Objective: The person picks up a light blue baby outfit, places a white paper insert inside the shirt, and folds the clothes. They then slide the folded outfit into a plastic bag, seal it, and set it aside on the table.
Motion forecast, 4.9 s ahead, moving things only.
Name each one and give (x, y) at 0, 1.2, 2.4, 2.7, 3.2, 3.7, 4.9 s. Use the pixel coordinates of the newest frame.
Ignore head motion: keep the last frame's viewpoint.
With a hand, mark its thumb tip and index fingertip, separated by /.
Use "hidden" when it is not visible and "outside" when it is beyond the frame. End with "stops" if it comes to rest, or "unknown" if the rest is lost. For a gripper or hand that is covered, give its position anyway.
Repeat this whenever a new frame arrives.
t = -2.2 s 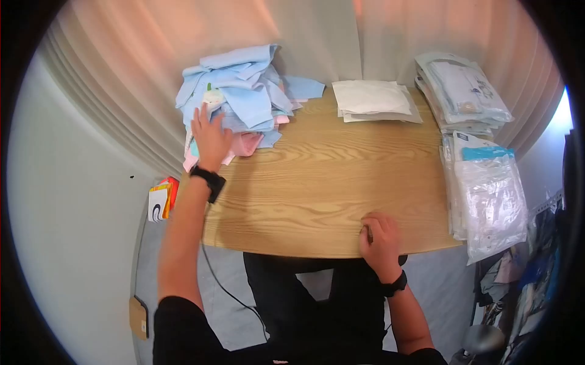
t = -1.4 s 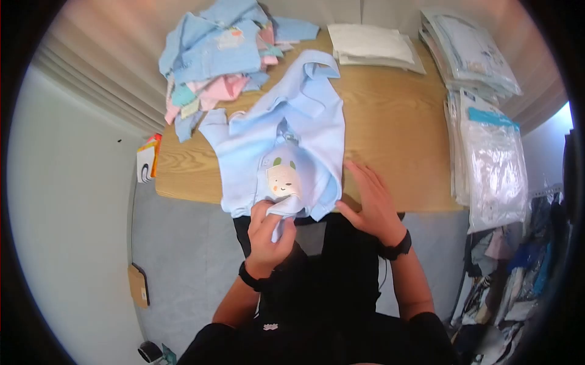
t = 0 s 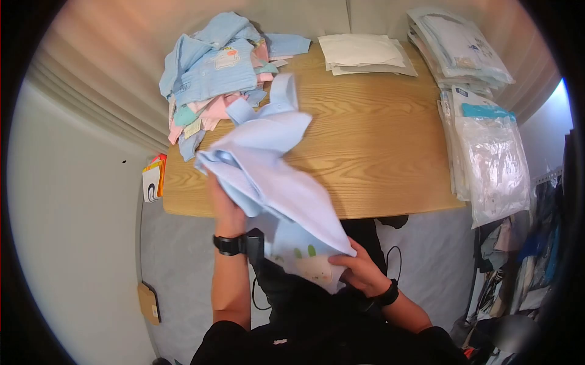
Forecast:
light blue baby shirt: (283, 201) (317, 138) (335, 172) (325, 173) (321, 169) (305, 170) (307, 202)
light blue baby overalls: (265, 128) (203, 166) stops
white paper insert: (360, 50) (360, 50) (360, 50) (360, 50) (360, 50) (360, 50) (301, 154)
left hand: (208, 165)/(222, 154) (242, 201)/(261, 167) (246, 160)/(250, 154) (223, 167)/(236, 155) (221, 169)/(233, 153) (224, 172)/(233, 156) (228, 174)/(235, 155)
right hand: (330, 260)/(329, 237) (313, 159)/(305, 119) (353, 234)/(349, 212) (378, 212)/(376, 193) (386, 180)/(382, 167) (328, 86)/(330, 70) (282, 108)/(272, 100)

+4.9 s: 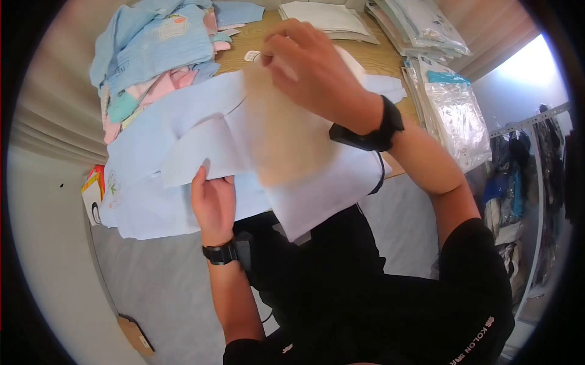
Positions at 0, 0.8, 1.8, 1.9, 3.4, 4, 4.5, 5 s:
light blue baby shirt: (306, 182) (296, 160) (320, 178) (321, 179) (310, 153) (315, 151) (315, 138) (316, 136)
white paper insert: (292, 128) (215, 85) (299, 135) (303, 134) (353, 69) stops
left hand: (200, 169)/(202, 143) (206, 167)/(203, 143) (261, 162)/(236, 140) (263, 162)/(238, 141) (291, 171)/(274, 138) (305, 230)/(315, 201) (270, 182)/(256, 162) (320, 201)/(320, 161)
right hand: (279, 70)/(271, 60) (261, 98)/(247, 95) (339, 158)/(334, 145) (344, 160)/(338, 147) (335, 154)/(326, 119) (385, 186)/(375, 161) (371, 142)/(370, 129) (362, 139)/(357, 108)

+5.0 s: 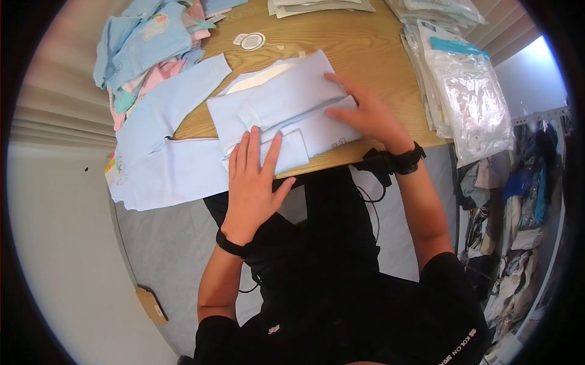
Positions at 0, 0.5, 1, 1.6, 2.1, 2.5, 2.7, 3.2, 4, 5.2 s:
light blue baby shirt: (283, 111) (335, 79) (342, 74) stops
light blue baby overalls: (160, 141) (160, 141) (222, 194) (277, 149) (308, 196) (270, 302) (273, 132) (275, 133) (270, 143) (265, 144)
left hand: (287, 179)/(279, 137) (213, 196)/(215, 175) (299, 268)/(312, 271) (184, 255)/(181, 180) (260, 252)/(251, 245) (96, 260)/(70, 259) (116, 80)/(85, 55) (271, 210)/(256, 195) (243, 238)/(245, 216) (218, 201)/(202, 193)
right hand: (331, 112)/(328, 79) (382, 92)/(387, 71) (246, 210)/(231, 199) (307, 120)/(278, 119) (386, 177)/(373, 160) (397, 251)/(391, 237) (341, 168)/(342, 152) (323, 199)/(321, 187) (339, 179)/(335, 146) (330, 173)/(348, 144)

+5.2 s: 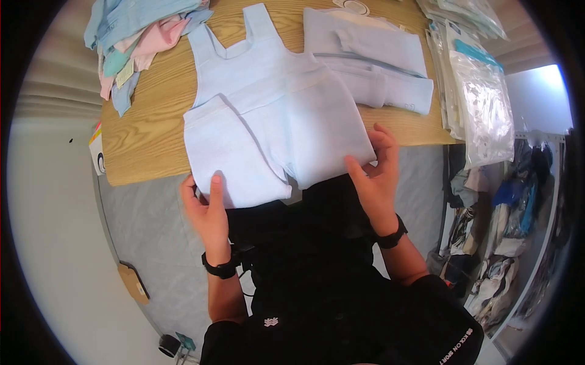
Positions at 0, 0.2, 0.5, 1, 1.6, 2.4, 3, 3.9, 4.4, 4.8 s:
light blue baby overalls: (274, 119) (273, 119) (270, 130) (264, 136) (229, 103) (229, 103) (234, 96) (214, 113) (234, 113) (237, 113)
left hand: (216, 180)/(197, 170) (223, 187)/(212, 179) (222, 211)/(205, 196) (210, 213)/(210, 195) (181, 141)/(160, 124) (215, 156)/(199, 135) (257, 138)/(220, 105) (249, 135)/(220, 112) (179, 116)/(153, 112) (185, 115)/(152, 105)
right hand: (348, 159)/(371, 131) (348, 160)/(373, 121) (352, 183)/(356, 149) (343, 191)/(334, 161) (318, 141)/(314, 97) (285, 146)/(270, 123) (251, 31)/(250, 10) (269, 144)/(247, 131) (281, 145)/(267, 133) (281, 150)/(271, 124)

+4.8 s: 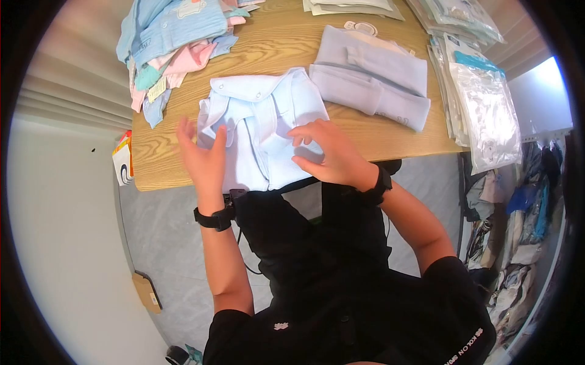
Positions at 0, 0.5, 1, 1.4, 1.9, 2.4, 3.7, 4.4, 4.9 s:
light blue baby overalls: (263, 128) (263, 126) (264, 130) (243, 136) (262, 117) (262, 117) (245, 109) (281, 153) (306, 173)
clear plastic bag marked 66: (488, 114) (488, 114) (488, 114) (488, 114) (488, 114) (496, 117) (171, 154) (203, 144) (227, 141)
left hand: (218, 129)/(188, 118) (260, 166)/(256, 157) (240, 161)/(217, 139) (237, 176)/(244, 143) (249, 156)/(252, 136) (244, 138)/(247, 117) (154, 209)/(160, 190) (199, 202)/(190, 179) (233, 198)/(219, 179)
right hand: (302, 160)/(293, 137) (283, 157)/(288, 142) (304, 134)/(312, 97) (281, 144)/(273, 112) (447, 105)/(454, 76) (474, 156)/(480, 135) (281, 116)/(282, 83) (299, 150)/(302, 135) (322, 191)/(321, 177)

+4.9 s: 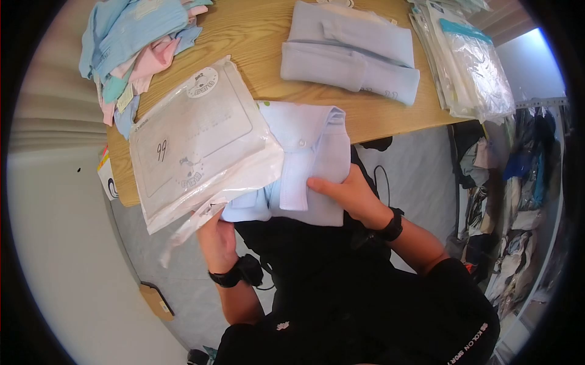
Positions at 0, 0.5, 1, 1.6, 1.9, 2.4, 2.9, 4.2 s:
light blue baby overalls: (292, 164) (312, 166) (313, 178) (273, 166) (283, 161) (295, 154) (267, 113) (254, 84)
clear plastic bag marked 66: (201, 141) (223, 137) (216, 131) (197, 123) (201, 124) (208, 115) (116, 154) (225, 193)
left hand: (218, 202)/(201, 183) (258, 198)/(235, 178) (249, 206)/(228, 184) (157, 175)/(165, 160) (184, 184)/(178, 165) (173, 165)/(172, 140) (126, 212)/(118, 213) (262, 224)/(260, 201)
right hand: (312, 182)/(309, 166) (342, 176)/(329, 159) (340, 186)/(322, 170) (329, 179)/(295, 162) (326, 176)/(293, 157) (346, 175)/(313, 150) (318, 136)/(284, 115) (294, 223)/(280, 213)

